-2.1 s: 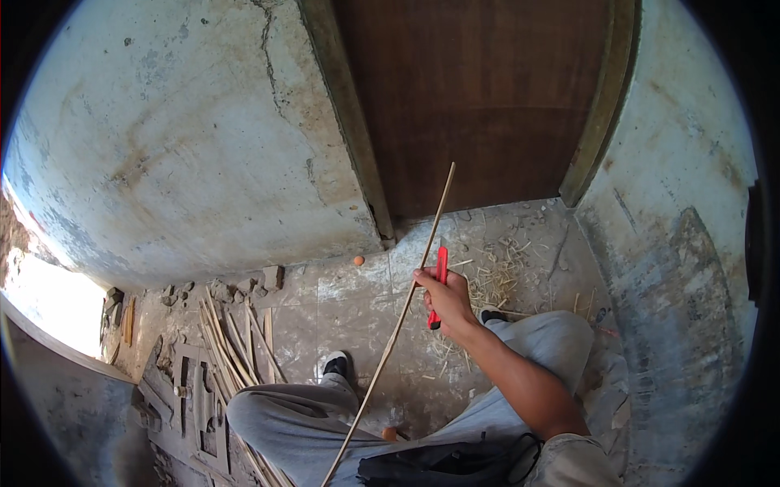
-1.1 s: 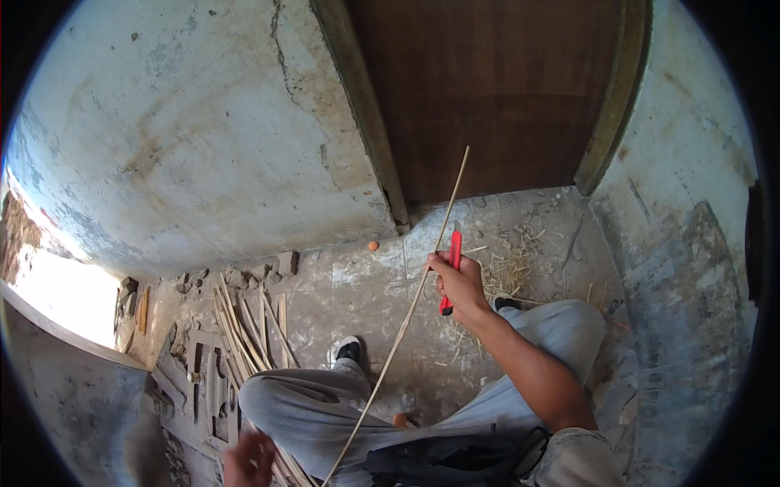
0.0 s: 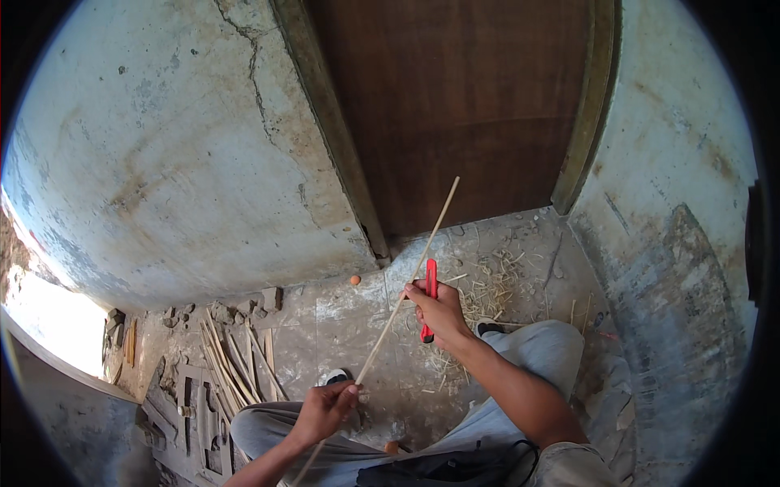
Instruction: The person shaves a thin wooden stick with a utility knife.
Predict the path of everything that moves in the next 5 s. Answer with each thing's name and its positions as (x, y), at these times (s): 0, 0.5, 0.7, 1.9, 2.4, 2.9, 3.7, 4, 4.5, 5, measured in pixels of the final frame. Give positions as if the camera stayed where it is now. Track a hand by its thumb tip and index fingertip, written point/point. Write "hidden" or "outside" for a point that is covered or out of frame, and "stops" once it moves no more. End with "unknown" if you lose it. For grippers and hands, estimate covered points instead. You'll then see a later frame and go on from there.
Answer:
thin wooden stick: (391, 320) (321, 308) (252, 258) (417, 205) (434, 216) (445, 234) (373, 311) (377, 312) (370, 316) (368, 314)
red utility knife: (430, 292) (405, 304) (392, 314) (440, 273) (462, 259) (433, 278) (387, 328) (388, 332) (376, 341) (378, 342)
left hand: (355, 391)/(360, 393) (282, 314)/(284, 310) (297, 300)/(300, 298) (356, 314)/(361, 309) (269, 341)/(274, 330) (367, 391)/(352, 359) (370, 349)/(378, 348) (369, 352)/(377, 354) (363, 358)/(369, 362) (362, 362)/(365, 363)
right hand: (408, 288)/(405, 293) (383, 315)/(395, 294) (369, 328)/(378, 311) (412, 269)/(418, 257) (434, 254)/(437, 242) (411, 273)/(402, 272) (392, 337)/(394, 320) (386, 340)/(392, 327) (376, 348)/(381, 336) (373, 350)/(382, 338)

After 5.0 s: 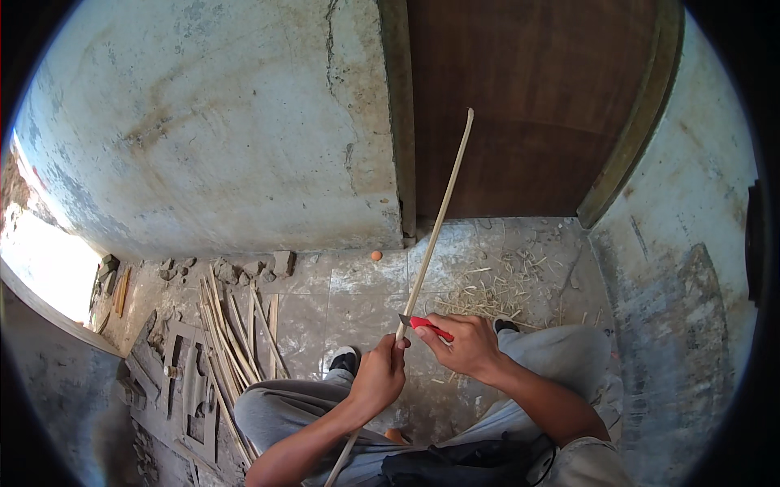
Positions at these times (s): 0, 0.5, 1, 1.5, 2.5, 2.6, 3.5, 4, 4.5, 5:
thin wooden stick: (414, 293) (410, 296) (409, 296) (410, 292) (423, 298) (421, 297) (437, 298) (434, 296) (411, 297) (414, 295)
red utility knife: (425, 325) (422, 325) (421, 321) (422, 314) (444, 305) (428, 326) (464, 273) (454, 290) (433, 320) (429, 324)
left hand: (401, 345)/(402, 346) (398, 349)/(398, 349) (399, 346)/(395, 347) (398, 348)/(394, 351) (403, 353)/(404, 357) (402, 349)/(403, 353) (407, 368)/(405, 370) (411, 350)/(422, 358) (394, 339)/(409, 349) (396, 343)/(403, 357)
right hand: (420, 333)/(427, 321) (418, 332)/(426, 320) (417, 330)/(425, 316) (418, 322)/(428, 309) (442, 309)/(445, 302) (425, 331)/(430, 322) (455, 283)/(460, 281) (447, 293)/(449, 285) (427, 326)/(432, 316) (424, 332)/(429, 319)

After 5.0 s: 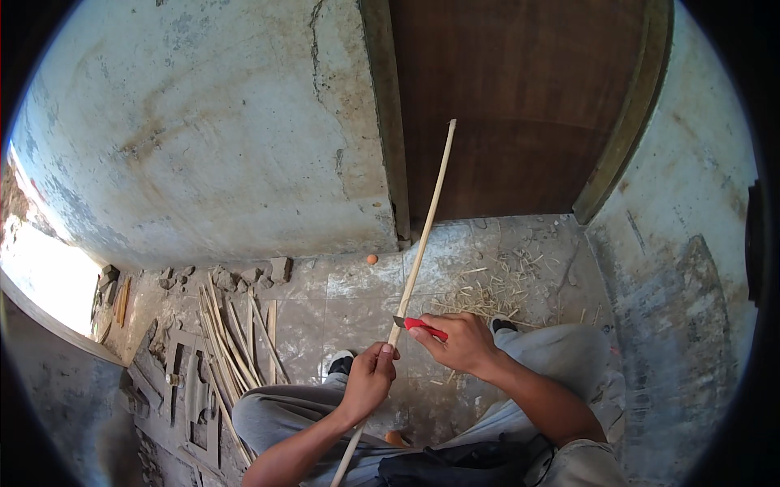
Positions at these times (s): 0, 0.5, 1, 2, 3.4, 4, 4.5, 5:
thin wooden stick: (406, 298) (400, 294) (411, 289) (417, 290) (414, 323) (402, 344) (391, 347) (394, 343)
red utility knife: (420, 326) (415, 321) (445, 304) (434, 303) (471, 263) (474, 255) (468, 256) (477, 252)
left hand: (388, 346)/(396, 360) (387, 347)/(391, 360) (388, 351)/(401, 363) (393, 351)/(404, 366) (336, 468)/(347, 473) outside outside outside
right hand: (415, 334)/(421, 322) (415, 323)/(423, 313) (441, 305)/(443, 295) (427, 312)/(437, 300) (465, 267)/(471, 260) (467, 258)/(472, 256) (464, 260)/(472, 257) (469, 255)/(474, 251)

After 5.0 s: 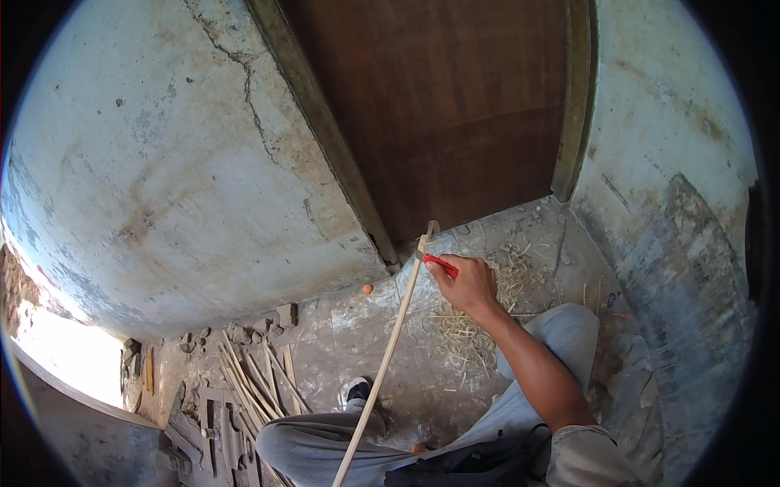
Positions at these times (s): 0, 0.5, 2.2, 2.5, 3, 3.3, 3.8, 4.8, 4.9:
thin wooden stick: (386, 360) (382, 355) (394, 361) (402, 359) (408, 364) (409, 365) (423, 358) (362, 310) (371, 306)
red utility knife: (438, 263) (438, 259) (453, 261) (460, 254) (465, 253) (464, 257) (475, 253) (464, 309) (456, 306)
left hand: outside outside outside outside outside outside outside (354, 396)/(360, 392) (358, 382)/(364, 377)
right hand: (429, 268)/(437, 263) (431, 264)/(441, 259) (429, 266)/(433, 264) (439, 255)/(440, 258) (444, 257)/(442, 264) (443, 256)/(441, 265) (464, 238)/(463, 251) (457, 318)/(458, 290) (456, 316)/(455, 284)

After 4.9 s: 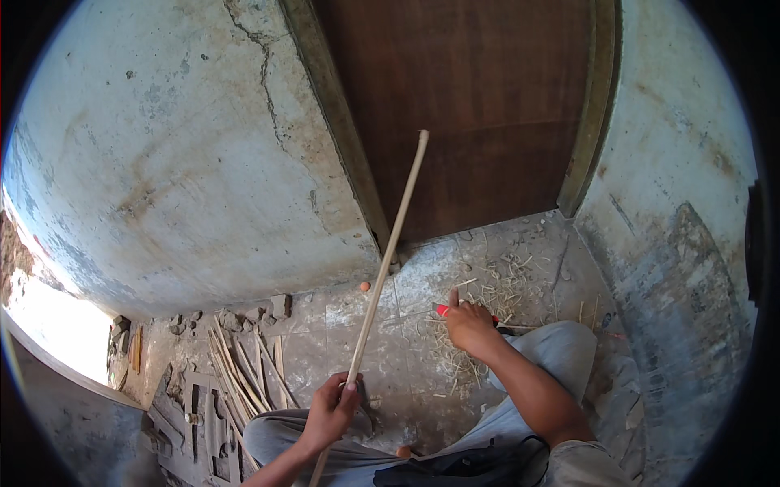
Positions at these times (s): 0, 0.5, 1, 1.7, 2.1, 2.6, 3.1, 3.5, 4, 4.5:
thin wooden stick: (373, 308) (377, 312) (397, 321) (377, 312) (379, 316) (380, 315) (381, 315) (380, 315) (379, 315) (412, 324)
red utility knife: (457, 314) (429, 308) (429, 303) (392, 340) (391, 345) (388, 348) (386, 343) (386, 343) (387, 337) (445, 277)
left hand: (353, 384)/(359, 379) (370, 355)/(382, 355) (380, 370)/(393, 369) (367, 364)/(378, 362) (370, 366)/(380, 363) (370, 370)/(376, 367) (372, 368)/(377, 368) (371, 367)/(379, 369) (372, 368)/(378, 369) (389, 392)/(391, 394)
right hand: (456, 324)/(457, 291) (444, 314)/(436, 296) (428, 314)/(433, 299) (392, 347)/(403, 339) (390, 352)/(402, 347) (389, 354)/(400, 350) (391, 353)/(399, 345) (390, 350)/(399, 344) (392, 345)/(398, 338) (439, 286)/(446, 286)

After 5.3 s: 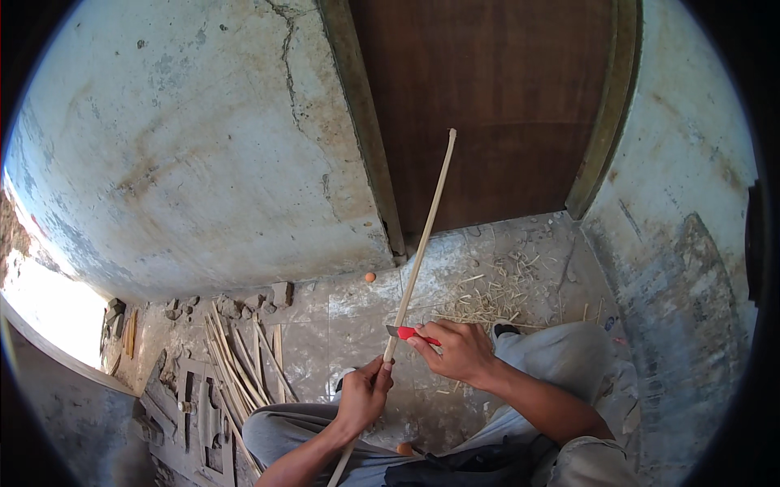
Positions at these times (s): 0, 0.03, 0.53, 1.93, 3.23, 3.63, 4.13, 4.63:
thin wooden stick: (405, 306) (404, 305) (398, 306) (447, 318) (392, 307) (389, 308) (405, 302) (399, 299)
red utility knife: (411, 334) (411, 333) (407, 328) (496, 248) (402, 341) (401, 338) (424, 325) (409, 338)
left hand: (389, 365)/(393, 367) (389, 365)/(393, 367) (387, 363)/(391, 366) (402, 404)/(406, 401) (379, 367)/(389, 376) stops
right hand: (414, 341)/(426, 339) (414, 341)/(426, 338) (412, 336)/(421, 331) (490, 251)/(498, 252) (406, 349)/(416, 343) (409, 339)/(417, 334) (424, 327)/(435, 324) (412, 343)/(424, 338)

